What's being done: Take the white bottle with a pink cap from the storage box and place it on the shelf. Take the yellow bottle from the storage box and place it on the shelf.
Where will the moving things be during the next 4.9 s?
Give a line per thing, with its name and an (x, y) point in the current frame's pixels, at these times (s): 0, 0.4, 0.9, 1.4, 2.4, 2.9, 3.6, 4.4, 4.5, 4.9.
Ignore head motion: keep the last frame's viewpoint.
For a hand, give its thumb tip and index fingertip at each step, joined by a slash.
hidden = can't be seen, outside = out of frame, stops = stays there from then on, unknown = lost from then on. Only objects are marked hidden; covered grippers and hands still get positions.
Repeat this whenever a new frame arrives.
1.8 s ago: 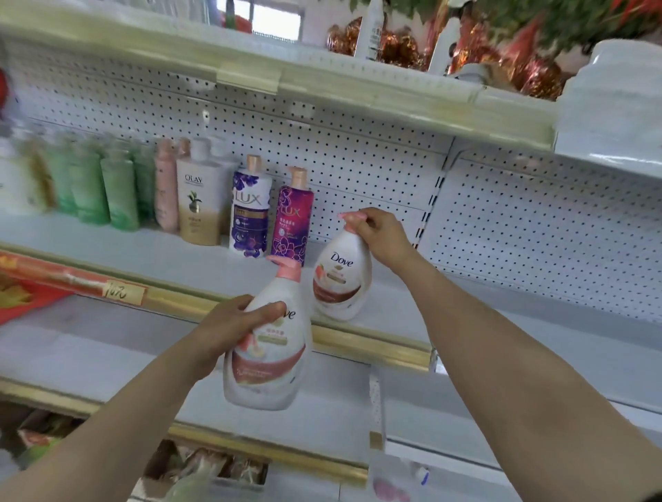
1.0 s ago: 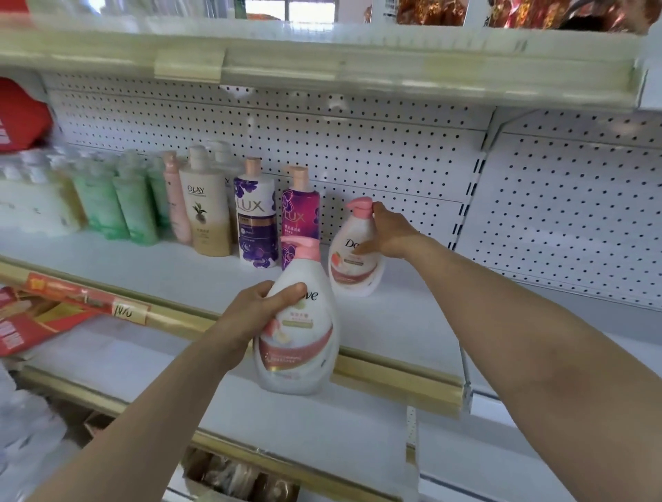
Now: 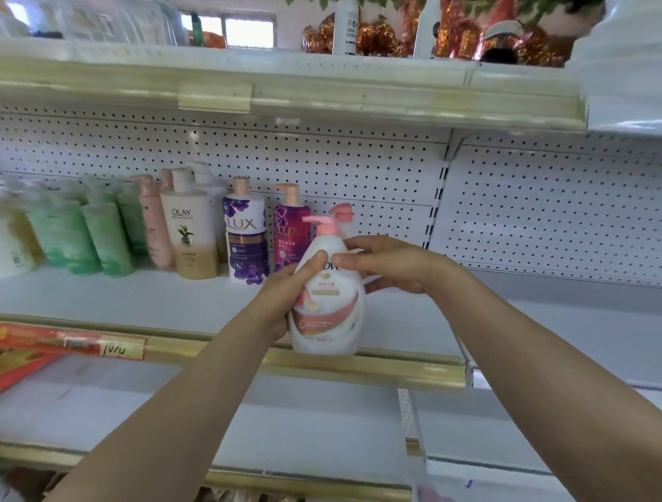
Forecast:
white Dove bottle with pink pump: (327, 293) (335, 274) stops
left hand: (327, 257)/(330, 269) (327, 237)/(319, 238) (302, 228)/(289, 205) (306, 230)/(290, 207) (299, 377)/(268, 345) outside outside outside outside outside
right hand: (332, 259)/(329, 255) (333, 272)/(341, 242) (330, 279)/(344, 242) (332, 281)/(345, 239) (359, 377)/(381, 341) outside outside outside outside outside

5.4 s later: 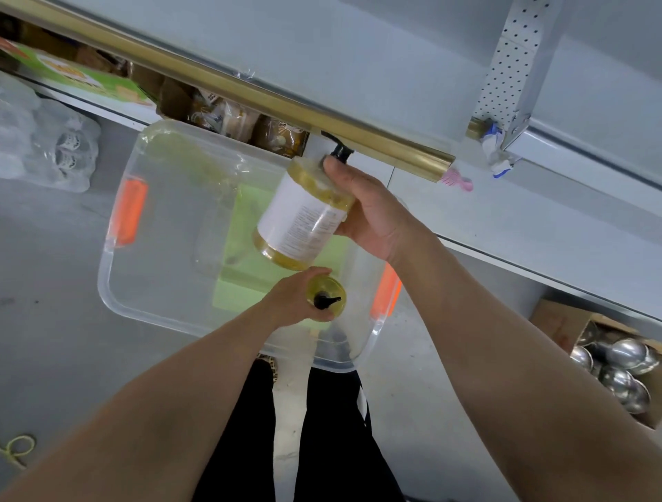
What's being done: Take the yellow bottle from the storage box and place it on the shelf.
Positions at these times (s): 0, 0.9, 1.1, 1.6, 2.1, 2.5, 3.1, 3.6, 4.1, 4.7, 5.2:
yellow bottle with black pump: (304, 211) (275, 143) (192, 102) hidden hidden hidden hidden hidden hidden hidden hidden
yellow bottle with black pump: (326, 297) (223, 284) (138, 298) hidden hidden hidden hidden hidden hidden hidden hidden
left hand: (337, 314)/(331, 271) (162, 198)/(221, 238) outside/(141, 238) unknown
right hand: (318, 166)/(305, 178) (337, 42)/(256, 89) unknown

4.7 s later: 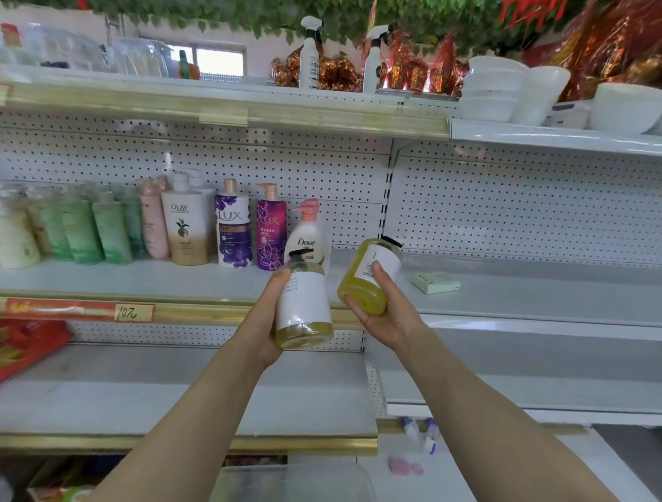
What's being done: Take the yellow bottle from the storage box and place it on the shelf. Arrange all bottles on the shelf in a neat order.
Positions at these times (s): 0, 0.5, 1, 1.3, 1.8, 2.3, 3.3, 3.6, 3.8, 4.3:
yellow bottle with black pump: (370, 275) (375, 257) (359, 264) (353, 256) (356, 252) (354, 236) (354, 236) (354, 236) (354, 236) hidden
yellow bottle with black pump: (302, 304) (321, 291) (321, 283) (322, 278) (336, 278) (354, 274) (355, 264) (353, 261) (353, 261) (350, 275)
left hand: (292, 268)/(309, 279) (326, 276)/(328, 286) (331, 273)/(321, 271) (331, 268)/(322, 267) (341, 267)/(337, 269) (350, 250)/(361, 254) (321, 242)/(291, 230) (322, 242)/(290, 230) (322, 244)/(290, 230) (260, 245)/(226, 238)
right hand: (367, 268)/(360, 275) (364, 258)/(370, 256) (350, 273)/(365, 259) (347, 266)/(361, 252) (362, 234)/(362, 243) (353, 263)/(348, 256) (351, 268)/(361, 245) (350, 265)/(360, 244) (350, 265)/(360, 245) (303, 243)/(314, 215)

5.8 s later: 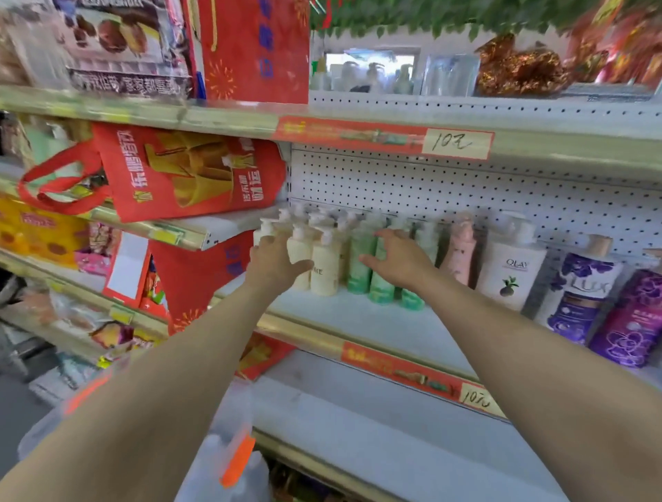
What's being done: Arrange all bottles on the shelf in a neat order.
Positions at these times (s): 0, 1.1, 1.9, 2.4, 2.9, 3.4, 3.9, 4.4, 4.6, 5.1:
left hand: (313, 262)/(289, 233) (279, 255)/(273, 230) (278, 253)/(274, 230) (283, 250)/(264, 218) (303, 255)/(303, 216) (306, 254)/(307, 219) (285, 234)/(263, 200) (280, 247)/(273, 230) (279, 248)/(273, 230) (288, 230)/(262, 196)
right hand: (360, 256)/(376, 232) (315, 259)/(329, 223) (317, 256)/(329, 224) (318, 255)/(332, 225) (318, 257)/(332, 227) (318, 256)/(330, 225) (302, 234)/(319, 207) (287, 246)/(309, 221) (289, 245)/(308, 221) (319, 222)/(338, 203)

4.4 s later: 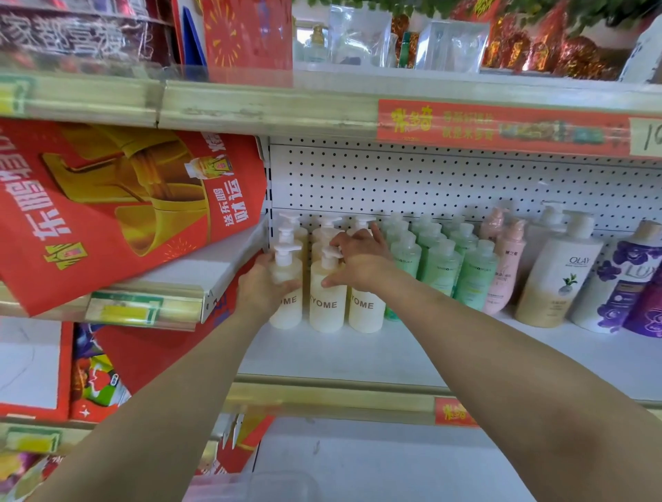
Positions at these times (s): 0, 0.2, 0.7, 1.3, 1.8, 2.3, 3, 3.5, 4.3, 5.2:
translucent green bottle: (402, 274) (402, 274) (402, 274) (440, 280) (432, 282) (416, 291) (402, 296) stops
translucent green bottle: (440, 277) (440, 277) (440, 277) (440, 277) (440, 277) (448, 291) stops
translucent green bottle: (476, 277) (476, 277) (476, 277) (482, 288) (486, 288) (486, 289) (477, 285) (479, 294) stops
left hand: (300, 284)/(279, 260) (299, 286)/(281, 259) (325, 264)/(272, 219) (422, 262)/(407, 223) (430, 276)/(404, 235) (429, 282)/(405, 245) (476, 273)/(455, 242) (472, 274)/(454, 245) (412, 231)/(397, 224) (447, 222)/(434, 214)
right hand: (319, 283)/(334, 242) (321, 281)/(331, 243) (363, 246)/(376, 215) (444, 275)/(440, 237) (446, 276)/(450, 251) (450, 280)/(463, 261) (484, 276)/(470, 242) (490, 282)/(473, 253) (432, 233)/(429, 223) (462, 229)/(460, 219)

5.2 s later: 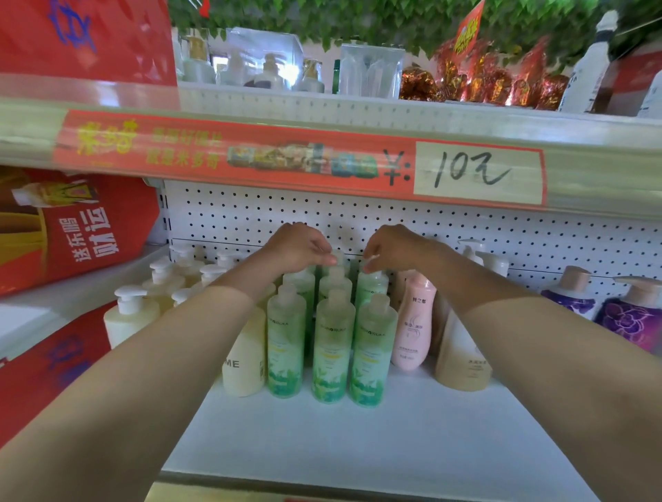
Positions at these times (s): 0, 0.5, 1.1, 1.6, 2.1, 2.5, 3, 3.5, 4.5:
slim pale pink pump bottle: (414, 319) (414, 319) (414, 319) (413, 319) (411, 318) (412, 320) (415, 321) (419, 323) (427, 343)
left hand: (338, 262)/(330, 252) (334, 264)/(325, 259) (337, 259)/(331, 256) (404, 276)/(394, 269) (389, 279)/(383, 268) (390, 280)/(386, 269) (391, 277)/(385, 269) (391, 273)/(387, 270) (419, 243)/(414, 244)
right hand: (362, 270)/(366, 258) (375, 279)/(371, 271) (369, 279)/(367, 268) (416, 274)/(423, 266) (419, 293)/(410, 265) (418, 299)/(415, 275) (407, 276)/(407, 274) (411, 280)/(408, 275) (434, 241)/(427, 245)

